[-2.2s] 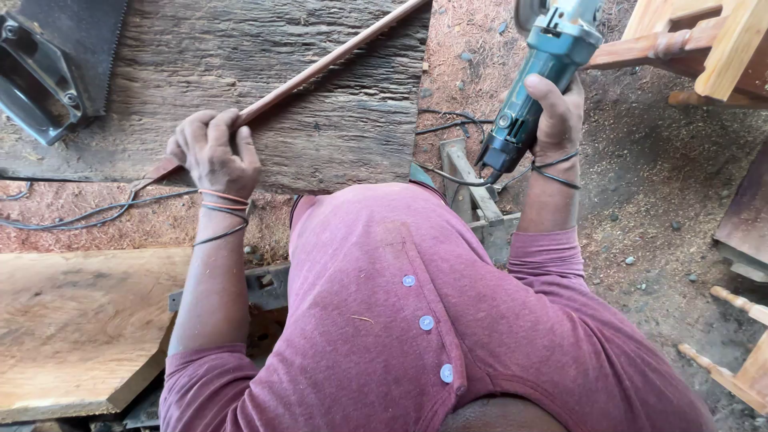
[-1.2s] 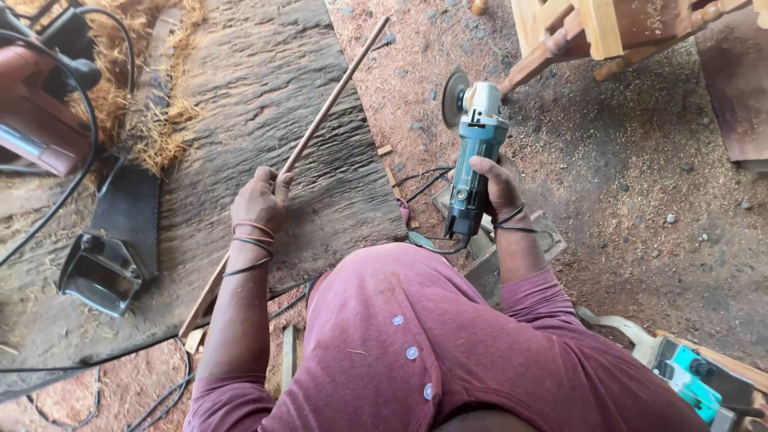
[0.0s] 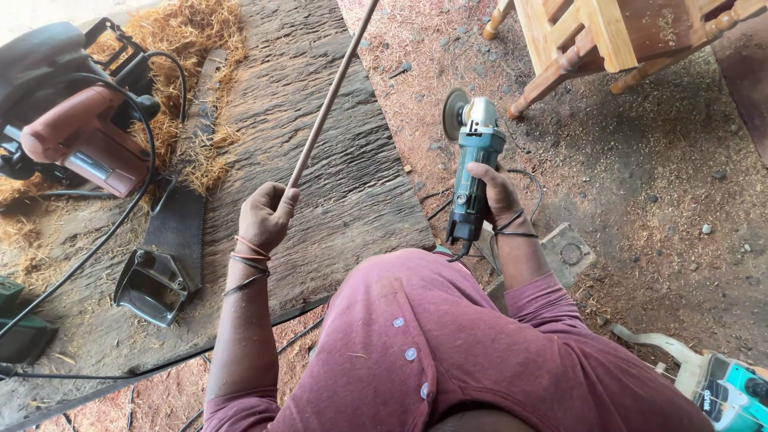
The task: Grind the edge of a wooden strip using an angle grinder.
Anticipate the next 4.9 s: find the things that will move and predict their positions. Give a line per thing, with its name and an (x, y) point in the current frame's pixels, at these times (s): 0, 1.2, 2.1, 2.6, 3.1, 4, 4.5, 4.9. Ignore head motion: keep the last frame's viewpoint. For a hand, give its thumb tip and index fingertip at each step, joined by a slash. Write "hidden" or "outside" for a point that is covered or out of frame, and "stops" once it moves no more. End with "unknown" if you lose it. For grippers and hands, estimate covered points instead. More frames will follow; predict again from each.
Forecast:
long thin wooden strip: (295, 178) (300, 182) (303, 183) (306, 188) (308, 197) (339, 186) (345, 164) (316, 162)
teal angle grinder: (475, 160) (473, 164) (473, 166) (472, 170) (472, 168) (467, 169) (459, 167) (419, 162)
left hand: (295, 190)/(292, 196) (292, 192)/(294, 197) (306, 196)/(296, 190) (308, 190)/(306, 185) (310, 207)/(301, 188) (282, 257)/(269, 252) (287, 236)/(275, 229) (277, 212)/(256, 200)
right hand: (473, 167)/(465, 156) (472, 171)/(462, 164) (470, 174)/(461, 167) (470, 176)/(461, 168) (467, 175)/(461, 165) (459, 177)/(456, 162) (447, 182)/(450, 157) (404, 190)/(414, 147)

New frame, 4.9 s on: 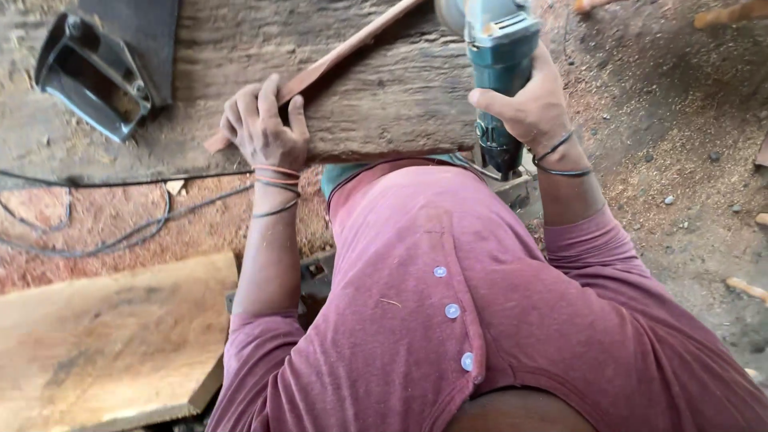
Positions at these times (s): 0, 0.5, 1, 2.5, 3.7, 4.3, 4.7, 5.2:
long thin wooden strip: (358, 40) (315, 73) (326, 67) (358, 58) (326, 81) (305, 99) (334, 73) (352, 62)
teal angle grinder: (500, 62) (396, 87) (411, 78) (489, 38) (405, 87) (382, 101) (416, 78) (489, 42)
left hand: (299, 99)/(275, 78) (294, 98)/(279, 87) (296, 105)/(280, 95) (302, 115)/(291, 110) (295, 115)/(283, 107) stops
right hand: (474, 96)/(496, 40) (390, 125)/(406, 69) (403, 111)/(417, 60) (471, 66)/(484, 22) (405, 124)/(417, 73) (383, 138)/(397, 89) (413, 114)/(427, 64) (473, 71)/(486, 28)

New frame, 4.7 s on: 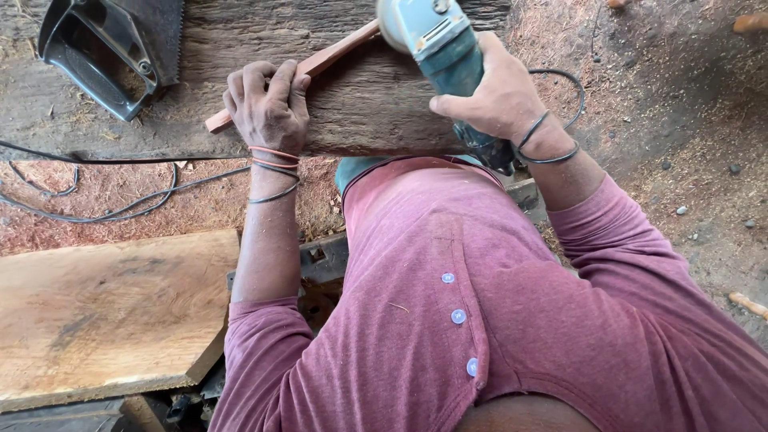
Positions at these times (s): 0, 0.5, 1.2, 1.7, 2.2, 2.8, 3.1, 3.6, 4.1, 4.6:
long thin wooden strip: (360, 36) (383, 26) (385, 28) (346, 38) (376, 35) (395, 33) (388, 35) (355, 49) (382, 37) (394, 33)
teal angle grinder: (450, 65) (537, 42) (569, 30) (425, 64) (522, 45) (632, 36) (585, 37) (445, 73) (539, 46) (620, 34)
right hand: (437, 105)/(464, 50) (512, 71)/(537, 23) (540, 55)/(575, 7) (424, 109)/(451, 61) (502, 83)/(533, 43) (605, 47)/(636, 12) (558, 65)/(593, 24) (441, 117)/(466, 71) (518, 86)/(550, 46) (597, 44)/(624, 13)

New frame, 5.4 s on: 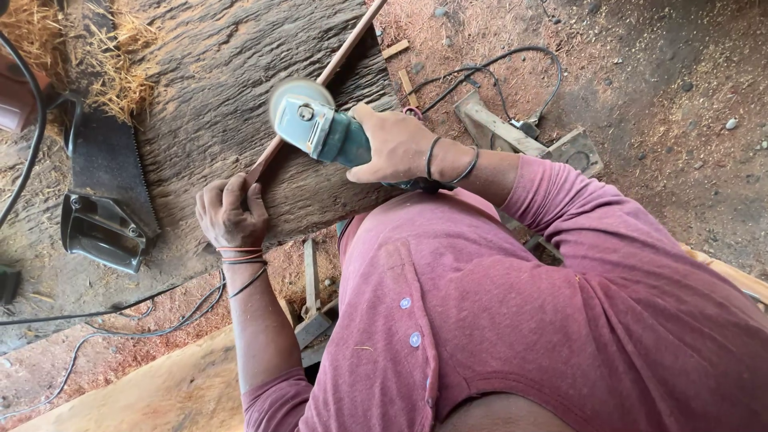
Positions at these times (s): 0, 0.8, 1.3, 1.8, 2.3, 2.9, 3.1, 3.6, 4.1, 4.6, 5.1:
long thin wooden strip: (278, 143) (311, 102) (306, 106) (275, 153) (297, 122) (310, 108) (310, 104) (293, 122) (290, 125) (300, 109) (302, 107)
teal angle grinder: (337, 137) (476, 14) (467, 24) (337, 143) (374, 106) (467, 20) (484, 6) (359, 106) (350, 116) (427, 43) (473, 7)
right hand: (352, 176)/(356, 124) (461, 49)/(477, 6) (454, 56)/(469, 5) (353, 181)/(355, 130) (379, 147)/(390, 94) (455, 53)/(472, 10) (465, 29)/outside (368, 145)/(377, 92) (359, 156)/(371, 101) (419, 76)/(440, 28) (451, 25)/outside

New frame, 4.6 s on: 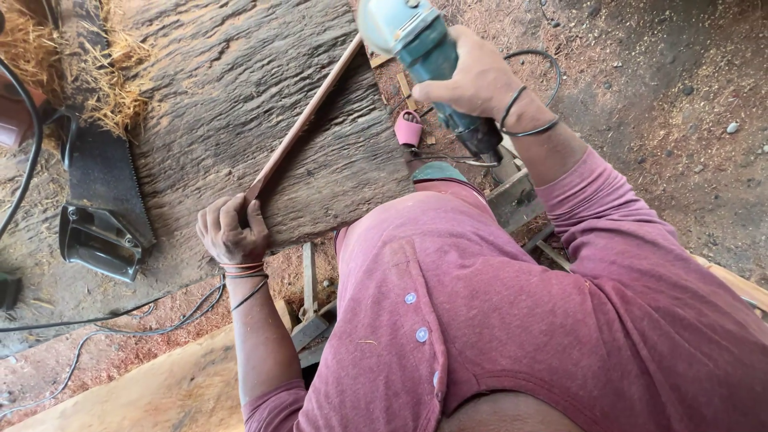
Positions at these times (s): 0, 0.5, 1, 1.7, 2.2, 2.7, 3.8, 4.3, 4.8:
long thin wooden strip: (300, 124) (301, 122) (286, 138) (293, 129) (303, 120) (307, 117) (295, 127) (303, 124) (296, 131)
teal angle grinder: (428, 60) (475, 26) (346, 132) (362, 113) (441, 49) (481, 19) (365, 116) (442, 46) (460, 49)
right hand: (421, 94)/(441, 45) (453, 44)/(472, 1) (358, 172)/(365, 116) (370, 157)/(384, 103) (432, 87)/(451, 37) (460, 42)/outside (370, 159)/(383, 102) (432, 85)/(450, 35) (438, 74)/(456, 22)

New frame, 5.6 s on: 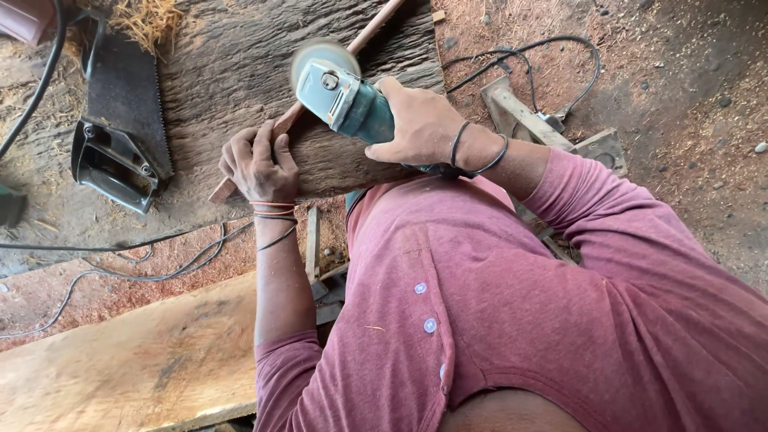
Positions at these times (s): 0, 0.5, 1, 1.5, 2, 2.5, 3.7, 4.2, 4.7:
long thin wooden strip: (298, 109) (341, 67) (351, 66) (359, 64) (347, 68) (305, 106) (345, 70) (351, 65) (333, 76)
teal angle grinder: (361, 110) (418, 66) (506, 6) outside outside (368, 106) (478, 30) outside (463, 36)
left hand: (283, 135)/(270, 122) (288, 137)/(275, 123) (294, 138)/(281, 126) (300, 139)/(288, 129) (292, 140)/(280, 130) (289, 137)/(274, 127) (292, 141)/(279, 129) (292, 141)/(279, 130) (286, 141)/(275, 133)
right hand: (371, 151)/(385, 96) (417, 111)/(439, 53) (493, 49)/outside (547, 7)/outside (546, 0)/outside (379, 144)/(387, 89) (467, 71)/(490, 11) (522, 14)/outside (454, 77)/(473, 17)

